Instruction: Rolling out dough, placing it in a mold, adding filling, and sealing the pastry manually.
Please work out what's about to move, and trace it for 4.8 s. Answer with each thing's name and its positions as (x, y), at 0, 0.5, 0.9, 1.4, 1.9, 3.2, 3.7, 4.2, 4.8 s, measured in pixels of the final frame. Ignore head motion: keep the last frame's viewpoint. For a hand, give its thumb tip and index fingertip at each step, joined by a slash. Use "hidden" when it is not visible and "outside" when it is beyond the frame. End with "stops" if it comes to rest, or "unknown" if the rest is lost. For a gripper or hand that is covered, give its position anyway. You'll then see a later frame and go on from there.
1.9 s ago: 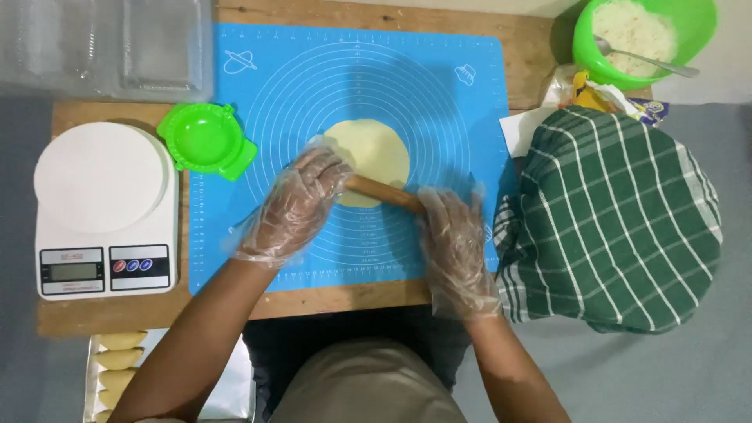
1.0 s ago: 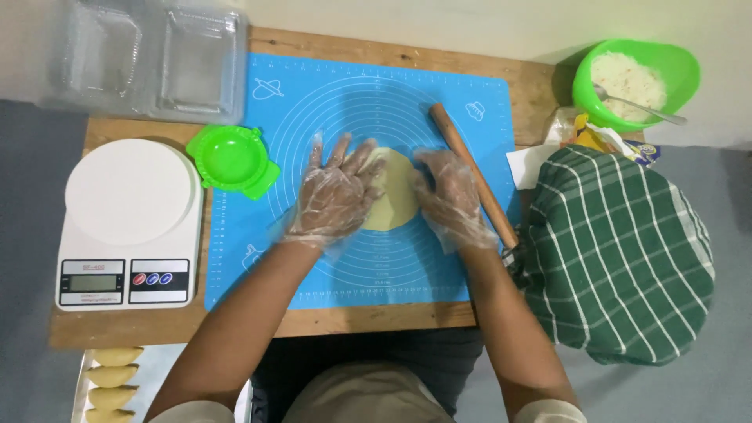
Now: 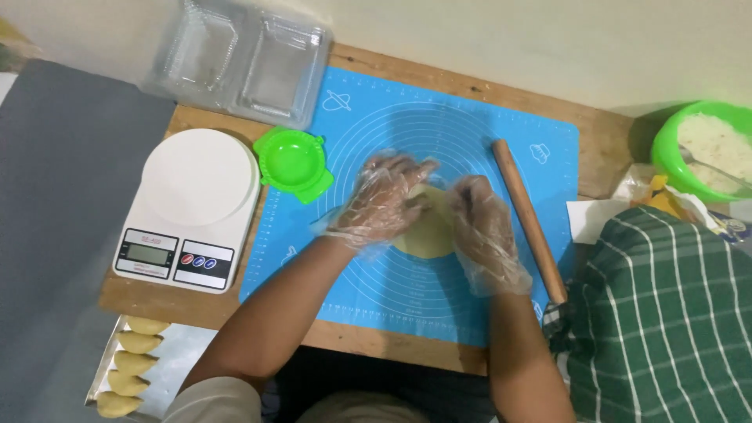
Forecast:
round sheet of dough: (427, 221) (428, 228) (429, 231) (420, 237) (420, 243) (528, 204) (538, 204) (521, 219) (463, 206)
green plastic pastry mold: (293, 163) (293, 163) (293, 163) (293, 163) (293, 163) (295, 159) (402, 195) (451, 219) (451, 219)
left hand: (431, 202)/(434, 162) (436, 198)/(435, 185) (432, 201)/(432, 188) (418, 218)/(431, 206) (415, 198)/(447, 190) (334, 186)/(327, 163) (412, 233)/(420, 218) (458, 173)/(464, 147) (443, 180)/(443, 165)
right hand: (454, 192)/(456, 194) (425, 235)/(433, 225) (429, 229)/(431, 218) (444, 229)/(437, 207) (522, 278)/(431, 226) (537, 177)/(539, 175) (551, 173)/(548, 182) (523, 194)/(521, 192) (482, 193)/(481, 188)

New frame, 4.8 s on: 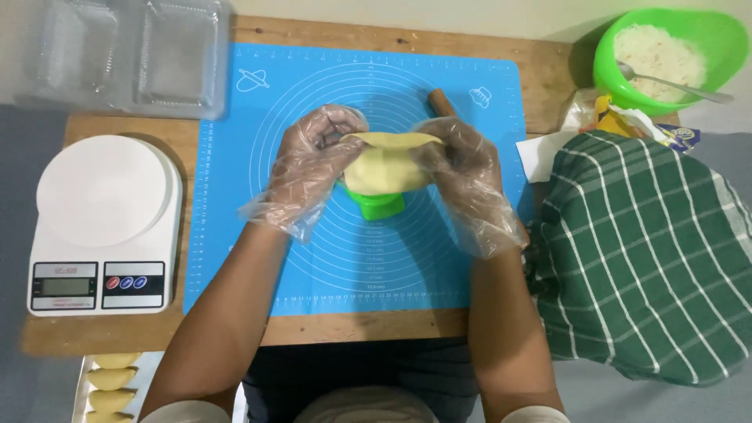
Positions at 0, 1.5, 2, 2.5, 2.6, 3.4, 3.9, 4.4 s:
round sheet of dough: (387, 163) (382, 177) (381, 171) (376, 168) (375, 167) stops
left hand: (367, 140)/(364, 123) (360, 154)/(357, 154) (358, 151)/(352, 148) (358, 136)/(350, 135) (358, 135)/(352, 135) (347, 133)/(346, 128) (337, 130)/(343, 122) (342, 197)/(344, 135)
right hand: (411, 147)/(411, 142) (396, 152)/(390, 149) (403, 144)/(401, 139) (401, 137)/(398, 137) (397, 136)/(396, 136) (397, 135)/(397, 135) (404, 126)/(403, 124) (406, 129)/(407, 142)

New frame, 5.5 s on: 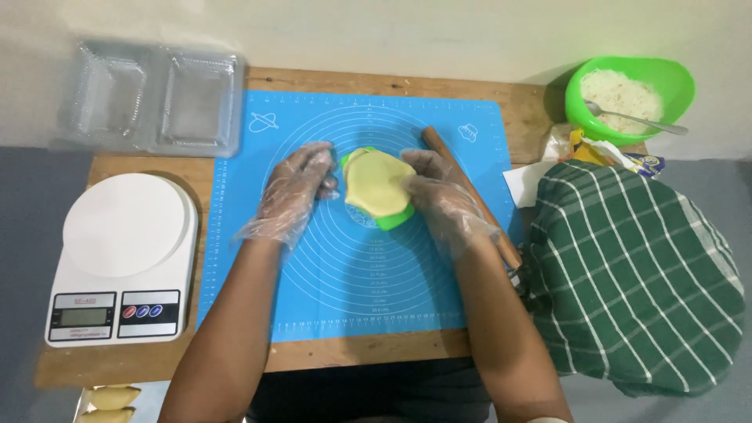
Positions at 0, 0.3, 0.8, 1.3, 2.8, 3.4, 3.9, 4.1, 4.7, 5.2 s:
round sheet of dough: (378, 183) (361, 191) (345, 167) (347, 168) (350, 165) (359, 171) (375, 187) (376, 189) (363, 166) (363, 162)
green plastic pastry mold: (377, 189) (363, 193) (345, 170) (346, 170) (349, 167) (356, 171) (369, 186) (371, 187) (361, 171) (362, 168)
left hand: (333, 159)/(333, 147) (313, 150)/(367, 159) (293, 145)/(329, 136) (299, 146)/(337, 135) (302, 131)/(349, 132) (299, 143)/(347, 128) (333, 146)/(378, 140) (339, 144)/(379, 144) (320, 153)/(348, 127) (306, 130)/(363, 131)
right hand: (402, 183)/(397, 151) (387, 180)/(394, 145) (374, 182)/(385, 153) (375, 175)/(382, 149) (335, 216)/(337, 170) (378, 190)/(384, 146) (386, 170)/(400, 156) (384, 170)/(399, 157) (342, 211)/(353, 173) (339, 212)/(348, 178)

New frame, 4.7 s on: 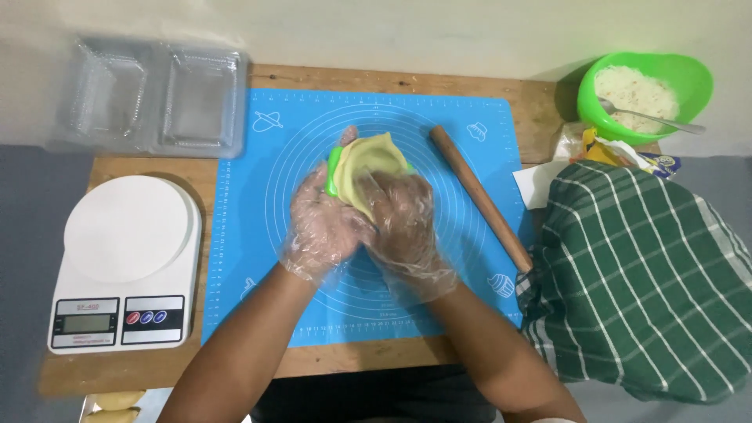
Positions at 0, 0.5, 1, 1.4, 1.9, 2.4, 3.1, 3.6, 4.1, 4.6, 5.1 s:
left hand: (327, 158)/(355, 130) (313, 134)/(372, 135) (316, 152)/(361, 141) (313, 151)/(365, 140) (313, 152)/(366, 143) (321, 151)/(375, 156) (329, 149)/(369, 143) (324, 140)/(371, 139) (328, 154)/(368, 145) (315, 152)/(361, 148) (329, 148)/(360, 152)
right hand: (349, 216)/(360, 177) (346, 218)/(355, 183) (363, 201)/(368, 177) (360, 205)/(366, 178) (370, 202)/(369, 177) (349, 205)/(365, 176) (352, 205)/(368, 182) (358, 203)/(371, 185) (351, 213)/(367, 179) (350, 217)/(360, 182) (360, 209)/(358, 182)

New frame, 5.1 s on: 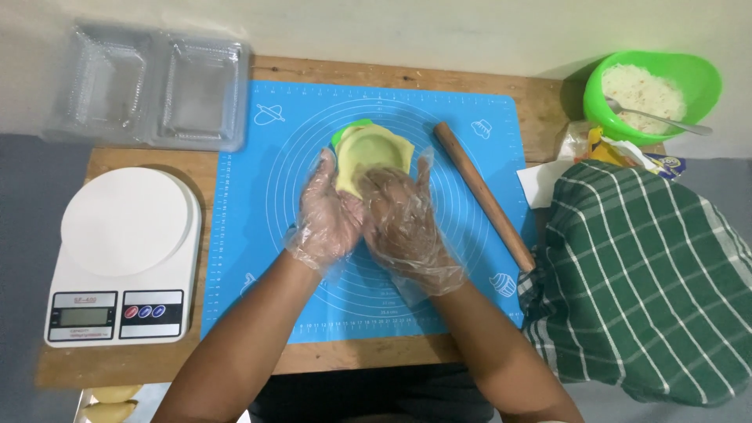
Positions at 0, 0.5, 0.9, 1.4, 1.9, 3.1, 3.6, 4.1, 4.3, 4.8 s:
left hand: (331, 143)/(363, 147) (335, 148)/(364, 158) (327, 138)/(381, 152) (327, 150)/(375, 147) (338, 149)/(378, 150) (315, 144)/(359, 139) (334, 145)/(365, 147) (339, 150)/(371, 149) (339, 148)/(369, 146) (333, 145)/(365, 142)
right hand: (362, 205)/(360, 177) (356, 202)/(365, 177) (355, 200)/(373, 182) (351, 203)/(367, 175) (353, 200)/(367, 173) (351, 211)/(364, 179) (353, 209)/(365, 189) (361, 206)/(367, 191) (362, 199)/(365, 185) (364, 189)/(354, 175)

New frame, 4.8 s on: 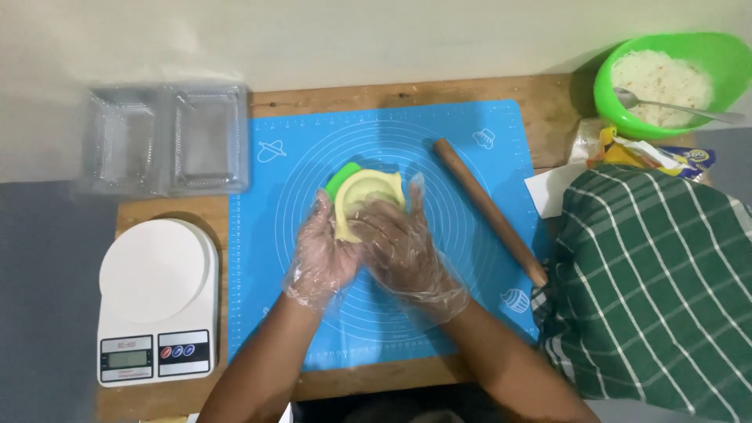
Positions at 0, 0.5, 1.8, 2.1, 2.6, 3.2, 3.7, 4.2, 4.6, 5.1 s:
round sheet of dough: (369, 202) (362, 192) (363, 194) (353, 195) (355, 194) (333, 202) (354, 206) (375, 182) (434, 147) (536, 124)
green plastic pastry mold: (365, 201) (360, 192) (360, 192) (349, 194) (352, 193) (331, 193) (353, 206) (376, 184) (435, 148) (536, 127)
metal spoon: (677, 107) (677, 107) (677, 107) (677, 107) (677, 107) (677, 107) (677, 107) (688, 102) (711, 83) (729, 71)
left hand: (327, 188)/(358, 180) (331, 182)/(356, 180) (321, 170)/(356, 166) (302, 174)/(339, 169) (311, 171)/(342, 168) (309, 190)/(349, 172) (307, 193)/(339, 162) (349, 159)/(370, 128) (400, 120)/(415, 112) (512, 87)/(530, 86)
right hand: (359, 231)/(347, 221) (345, 234)/(340, 213) (339, 245)/(349, 199) (366, 233)/(365, 204) (345, 244)/(345, 222) (338, 230)/(330, 205) (662, 48)/(642, 35) (681, 88)/(671, 94) (679, 81)/(689, 91) (659, 70)/(683, 92)

